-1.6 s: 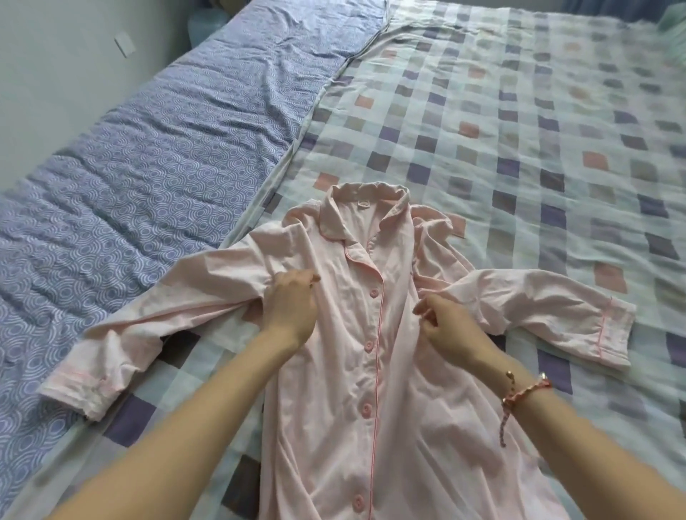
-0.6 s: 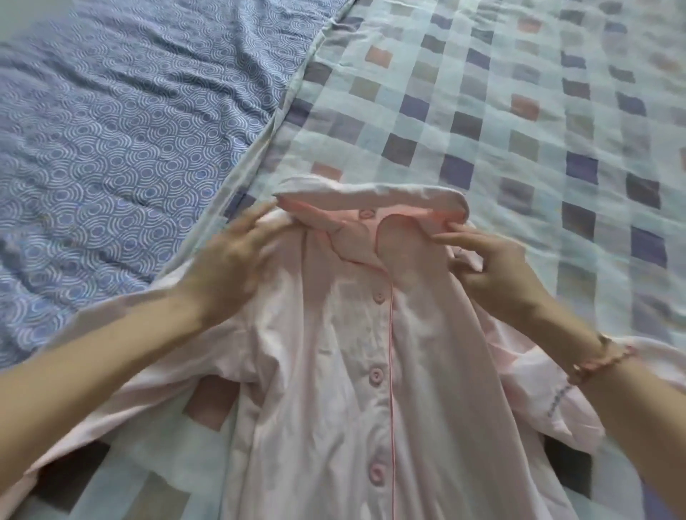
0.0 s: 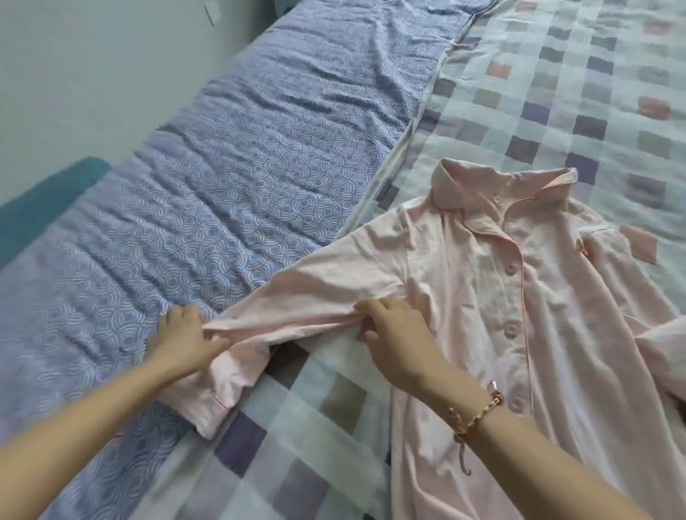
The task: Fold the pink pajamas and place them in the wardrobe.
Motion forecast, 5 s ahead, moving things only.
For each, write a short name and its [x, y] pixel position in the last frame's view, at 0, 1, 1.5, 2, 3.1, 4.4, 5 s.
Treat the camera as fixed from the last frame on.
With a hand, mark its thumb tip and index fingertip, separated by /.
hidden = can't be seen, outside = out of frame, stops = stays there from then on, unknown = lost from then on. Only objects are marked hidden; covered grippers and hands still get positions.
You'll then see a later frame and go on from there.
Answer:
pink pajama shirt: [520, 370] [437, 361] [483, 364] [527, 351] [495, 363] [502, 362] [497, 361]
left hand: [235, 339]/[200, 328] outside [75, 303]/[82, 308] [299, 106]/[264, 125] [347, 234]/[358, 217] [406, 234]/[395, 227] [390, 257]/[381, 233]
right hand: [370, 329]/[355, 301] [279, 313]/[296, 273] [266, 333]/[272, 291] [298, 262]/[319, 196] [491, 227]/[517, 252] [627, 241]/[607, 252] [619, 248]/[644, 225]

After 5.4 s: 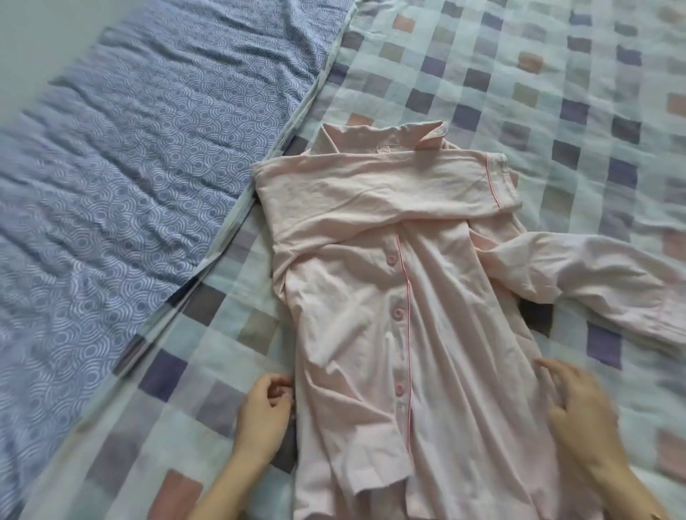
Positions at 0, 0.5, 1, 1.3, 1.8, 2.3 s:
pink pajama shirt: [402, 322] [412, 342] [424, 360] [403, 373] [403, 368] [399, 368]
left hand: [285, 392]/[293, 382] outside/[335, 478] outside/[208, 496] outside outside/[358, 513] outside
right hand: [554, 407]/[534, 371] outside/[544, 429] outside/[660, 458] outside outside/[438, 516] outside

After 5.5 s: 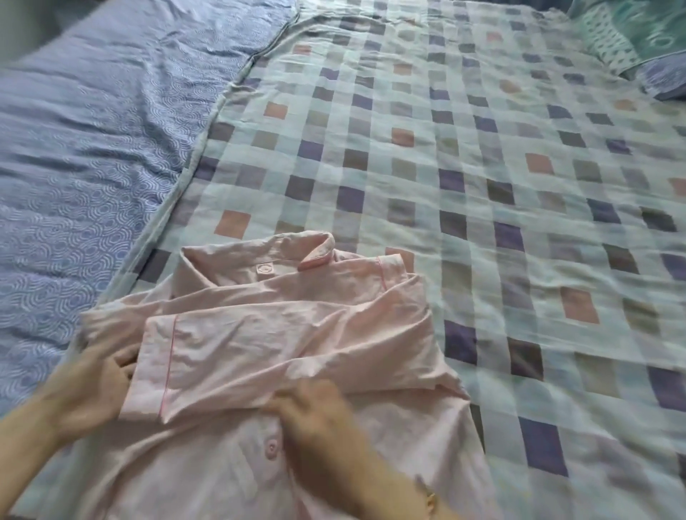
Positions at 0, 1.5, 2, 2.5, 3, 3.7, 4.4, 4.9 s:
pink pajama shirt: [279, 418] [285, 437] [270, 456] [278, 435] [284, 423] outside outside outside
left hand: [140, 341]/[165, 350] [134, 365]/[113, 381] [73, 357]/[94, 362] [106, 374]/[95, 381] [170, 301]/[155, 298] outside outside outside
right hand: [296, 426]/[272, 407] [356, 289]/[359, 287] [362, 269]/[361, 274] [331, 315]/[350, 272] [339, 288]/[363, 271] outside [455, 467]/[472, 500] [480, 413]/[484, 431]

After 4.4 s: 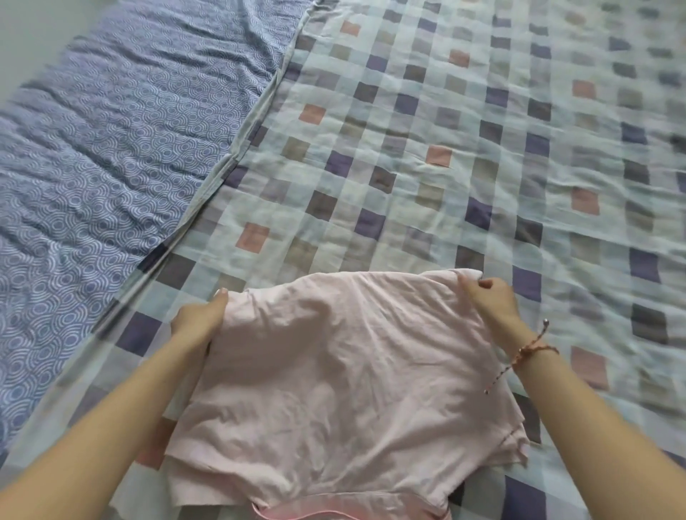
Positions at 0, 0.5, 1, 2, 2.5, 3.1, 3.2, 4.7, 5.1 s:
pink pajama shirt: [348, 391] [343, 375] [352, 370] [268, 374] [244, 380] [253, 382] [252, 385] hidden hidden
left hand: [230, 286]/[213, 315] [189, 270]/[187, 292] [344, 333]/[342, 300] [210, 333]/[221, 360] [192, 296]/[193, 276] [274, 290]/[251, 285] [273, 297]/[248, 297] unknown
right hand: [458, 270]/[466, 289] [483, 254]/[484, 271] [451, 313]/[477, 335] [262, 384]/[257, 351] [264, 349]/[275, 313] [270, 373]/[336, 343] [256, 433]/[318, 399] unknown

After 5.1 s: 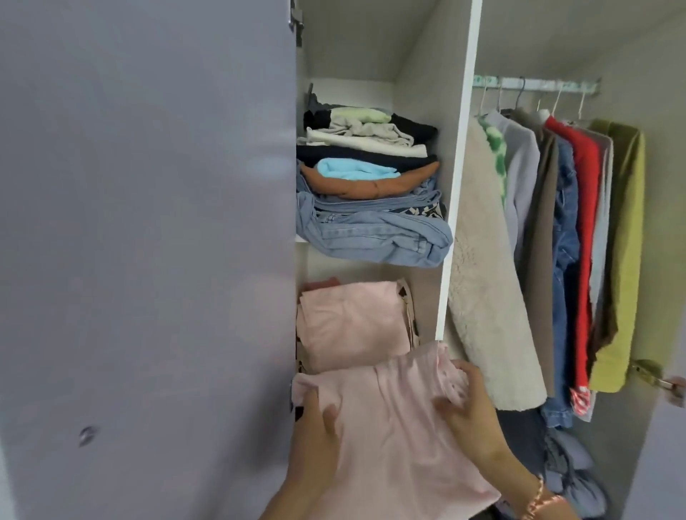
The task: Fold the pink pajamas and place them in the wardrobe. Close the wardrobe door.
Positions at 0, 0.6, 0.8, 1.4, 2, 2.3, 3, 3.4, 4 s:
pink pajama shirt: [391, 445] [356, 323] [355, 327] [391, 316] [391, 316] [391, 316] hidden hidden hidden
wardrobe door with black handle: [150, 268] [150, 268] [150, 268] [150, 268] [207, 133] [273, 189] [455, 227] stops
wardrobe door with lilac lining: [665, 461] [665, 461] [665, 461] [665, 461] [665, 461] [665, 461] [665, 461] outside outside
left hand: [328, 392]/[314, 368] [355, 299]/[347, 285] [353, 302]/[346, 288] [408, 315]/[387, 286] [177, 445]/[46, 360] [289, 451]/[303, 483] outside outside [641, 346]/[615, 326]
right hand: [436, 398]/[439, 363] [365, 306]/[377, 293] [364, 313]/[375, 299] [397, 299]/[384, 275] unknown

